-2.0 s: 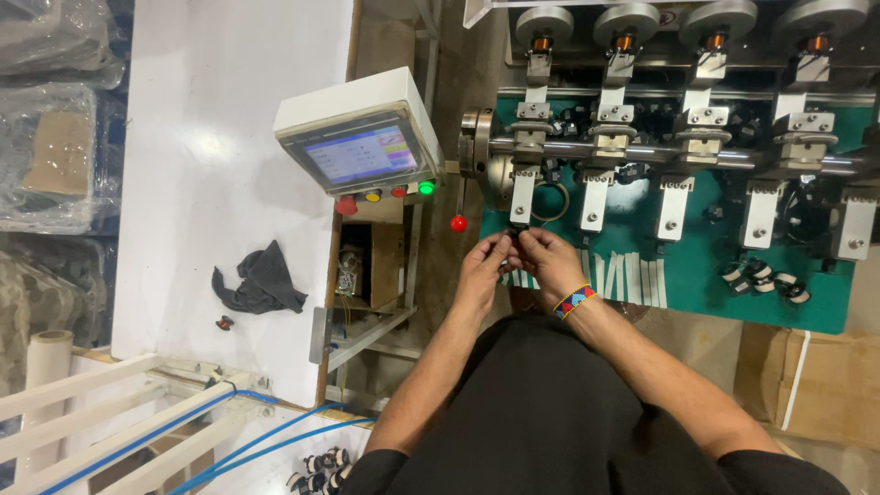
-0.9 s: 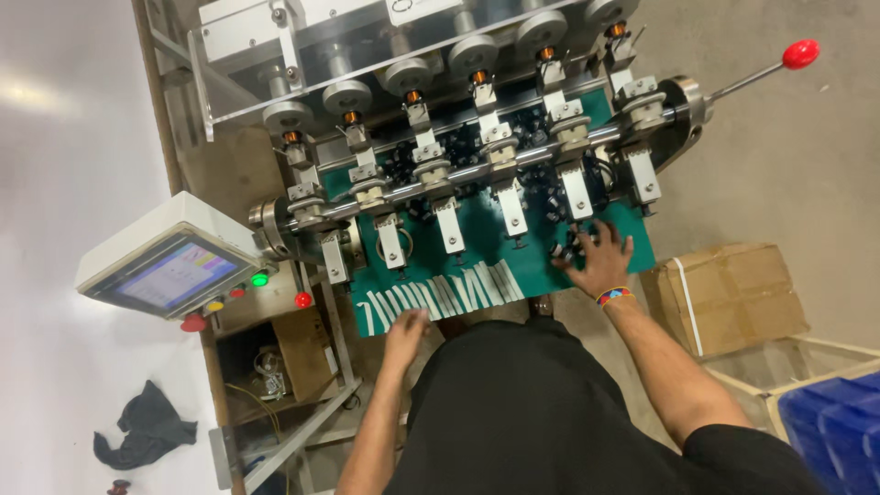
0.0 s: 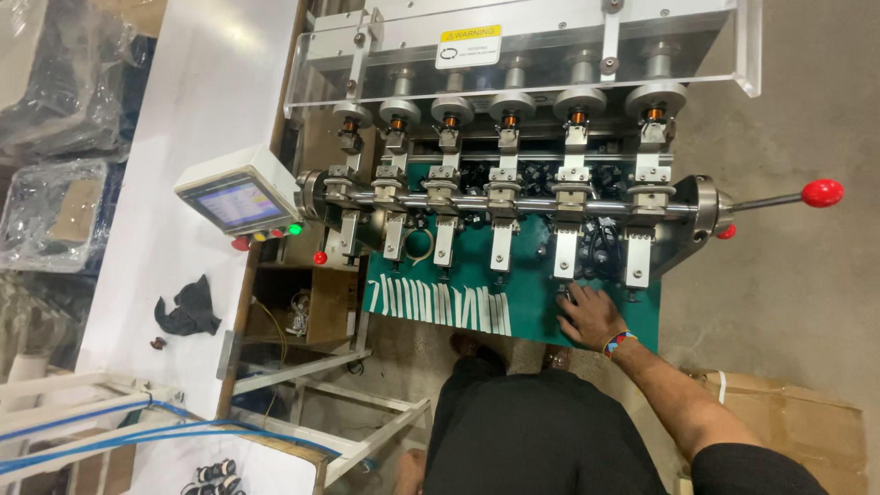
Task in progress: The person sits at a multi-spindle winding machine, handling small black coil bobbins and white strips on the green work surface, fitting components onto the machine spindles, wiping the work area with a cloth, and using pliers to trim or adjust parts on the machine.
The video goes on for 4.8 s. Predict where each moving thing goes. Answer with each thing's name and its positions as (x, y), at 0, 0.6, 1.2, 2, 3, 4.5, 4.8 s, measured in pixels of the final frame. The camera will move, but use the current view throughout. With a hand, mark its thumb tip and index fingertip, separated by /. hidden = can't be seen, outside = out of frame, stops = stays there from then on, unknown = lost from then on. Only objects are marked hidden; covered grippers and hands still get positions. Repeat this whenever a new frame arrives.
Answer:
dark grey cloth: (190, 309) (190, 309) (190, 309) (190, 309) (190, 309) (416, 352) (453, 355)
bunch of taped black coil bobbins: (567, 302) (573, 302) (582, 300) (548, 319) outside (216, 490) hidden
left hand: (432, 432)/(430, 441) (433, 421)/(429, 445) (433, 427)/(434, 443) (420, 430)/(418, 439) (373, 464)/(378, 459) (352, 361)/(368, 349) (383, 336)/(430, 313)
right hand: (558, 318)/(556, 293) (567, 320)/(565, 293) (574, 314)/(570, 288) (547, 310)/(548, 307) outside (367, 357)/(359, 328) (416, 367)/(412, 333)

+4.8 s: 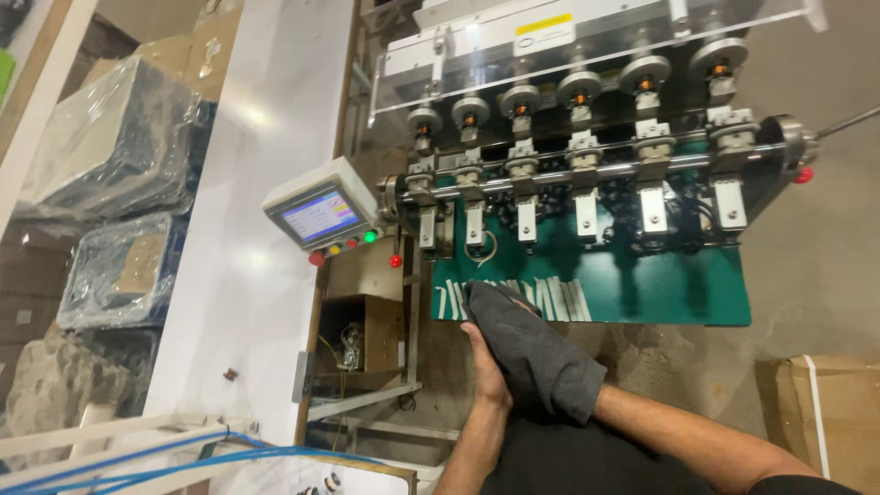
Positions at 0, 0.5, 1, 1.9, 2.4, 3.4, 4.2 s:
dark grey cloth: (531, 352) (577, 333) (574, 327) (641, 317) (582, 337) (579, 327) (624, 326)
left hand: (468, 329)/(510, 304) (537, 274)/(538, 245) (520, 279)/(579, 262) (566, 294)/(591, 289) (539, 283)/(519, 263) (543, 282)/(529, 248) (588, 308)/(583, 296)
right hand: (506, 356)/(493, 327) (556, 337)/(548, 310) (544, 349)/(536, 328) (608, 286)/(602, 275) (562, 358)/(548, 333) (558, 319)/(545, 294) (601, 329)/(611, 315)

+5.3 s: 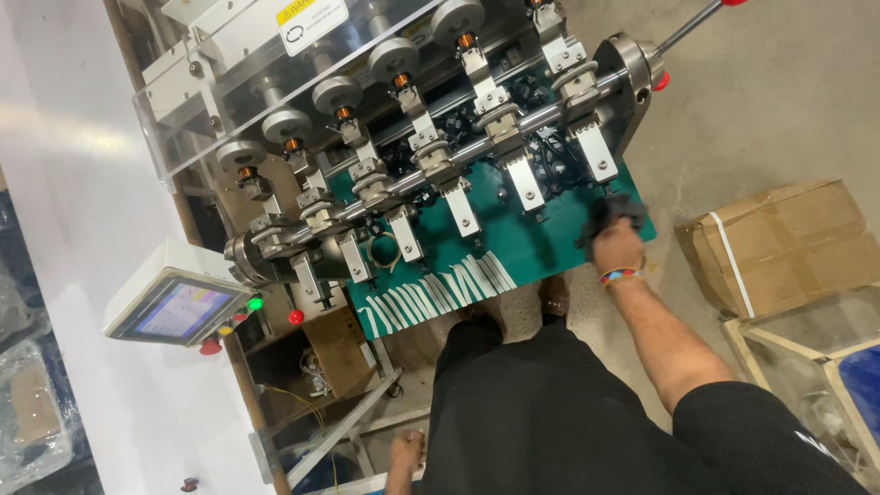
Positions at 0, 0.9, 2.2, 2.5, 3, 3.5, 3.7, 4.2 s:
dark grey cloth: (610, 219) (531, 251) (447, 250) (493, 251) (586, 257) (484, 309) (397, 349) (211, 455)
left hand: (427, 416)/(427, 427) (428, 419)/(437, 427) (411, 419)/(418, 426) (421, 404)/(426, 409) (458, 326)/(460, 319) (483, 300)/(476, 295) (393, 346)/(375, 346) (251, 420)/(208, 439)
right hand: (606, 215)/(612, 216) (519, 225)/(518, 225) (417, 246)/(415, 228) (471, 229)/(475, 209) (555, 283)/(560, 271) (496, 323)/(490, 320) (520, 307)/(519, 297) (464, 262)/(461, 235)

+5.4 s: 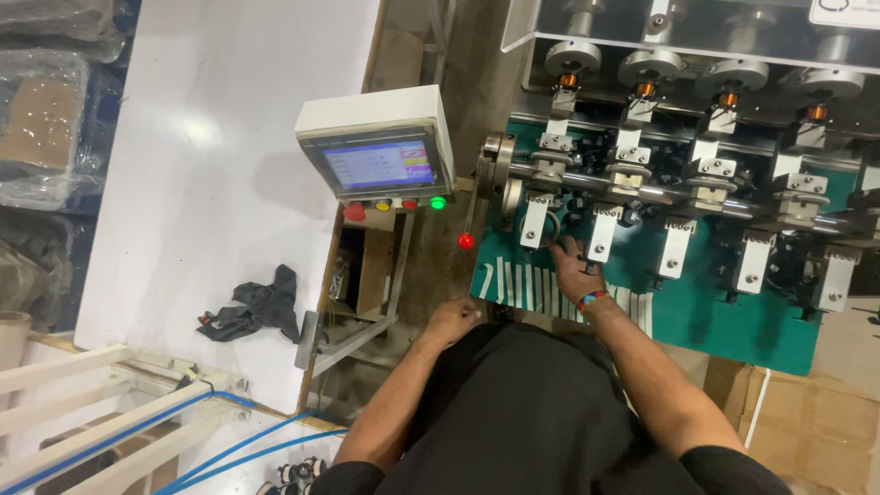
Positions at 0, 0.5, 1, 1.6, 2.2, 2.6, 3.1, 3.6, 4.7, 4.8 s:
roll of white tape: (546, 227) (581, 305) (687, 394) (670, 368) (678, 386) (666, 360) (667, 386) (652, 361) (641, 375) (640, 379)
white tape strip: hidden hidden (697, 365) (713, 342) (700, 333) stops
white tape strip: hidden hidden hidden hidden (685, 356) (697, 336) (690, 330) stops
white tape strip: hidden hidden hidden hidden hidden hidden (668, 360) (685, 329) stops
left hand: (486, 308)/(478, 302) (581, 321)/(571, 290) (708, 344)/(704, 337) (715, 320)/(719, 309) (689, 341)/(684, 327) (701, 327)/(703, 299) (674, 344)/(663, 327) (691, 332)/(687, 298) (660, 366)/(649, 342) (652, 376)/(642, 358)
right hand: (558, 255)/(542, 232) (584, 320)/(587, 309) (699, 379)/(674, 386) (673, 350)/(662, 371) (693, 369)/(667, 372) (676, 350)/(665, 367) (679, 369)/(657, 375) (660, 350)/(650, 360) (646, 367)/(645, 366) (649, 376)/(646, 368)

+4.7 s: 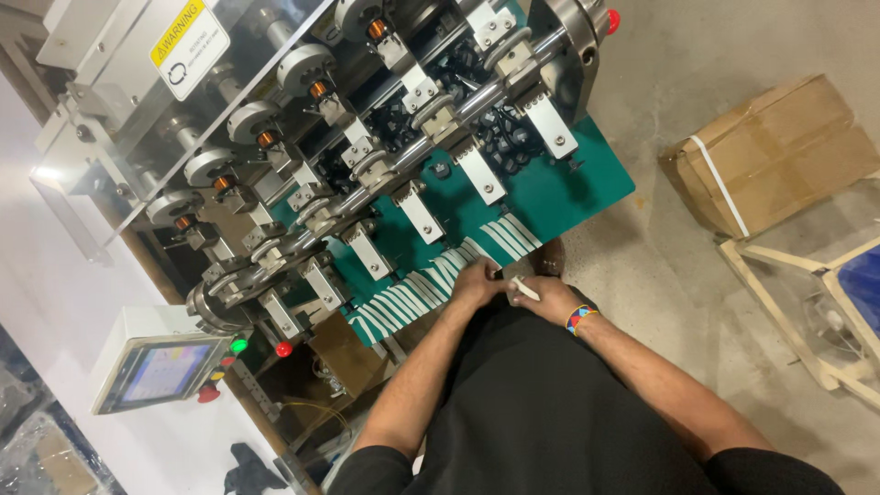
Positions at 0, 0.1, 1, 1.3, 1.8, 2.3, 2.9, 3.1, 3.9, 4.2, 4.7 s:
roll of white tape: (525, 289) (525, 294) (520, 288) (531, 294) (524, 275) (605, 261) (367, 276) (367, 276) (369, 277) (368, 266) (350, 270)
white tape strip: hidden hidden hidden (506, 275) (486, 254) (476, 252) stops
left hand: (520, 279)/(500, 265) (524, 288)/(509, 280) (507, 275)/(491, 259) (495, 254)/(483, 253) (483, 238)/(461, 224) (444, 395)/(435, 399) (474, 379)/(479, 367) (465, 366)/(467, 356) (377, 286)/(364, 278) (379, 272)/(369, 268) (362, 283)/(351, 274)
right hand: (503, 294)/(512, 286) (502, 304)/(506, 293) (498, 294)/(502, 286) (503, 284)/(506, 296) (501, 280)/(511, 286) (593, 277)/(588, 263) (468, 324)/(462, 309) (562, 295)/(569, 281) (634, 302)/(637, 296) (643, 320)/(645, 311) (621, 315)/(624, 305)

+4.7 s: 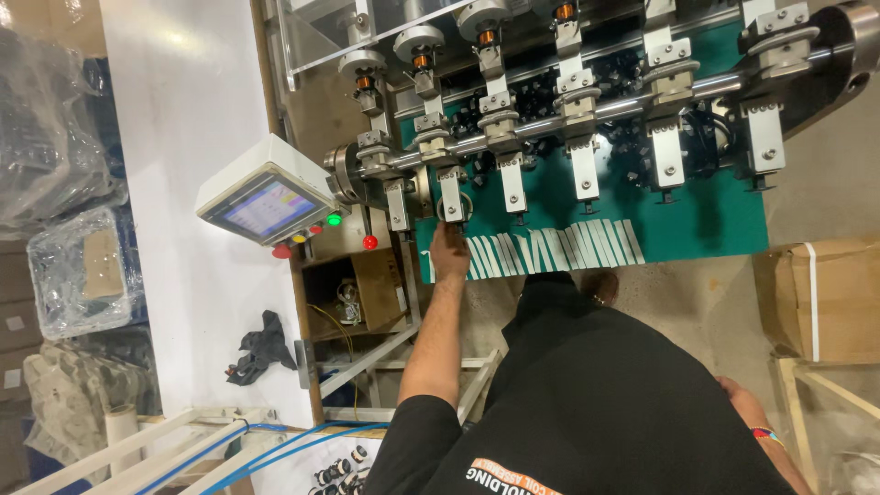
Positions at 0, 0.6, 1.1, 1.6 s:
left hand: (460, 226)/(455, 214) (457, 235)/(449, 219) (483, 233)/(480, 226) (483, 236)/(478, 220)
right hand: (692, 369)/(694, 363) (699, 403)/(701, 388) (669, 373)/(675, 363) (633, 343)/(642, 334)

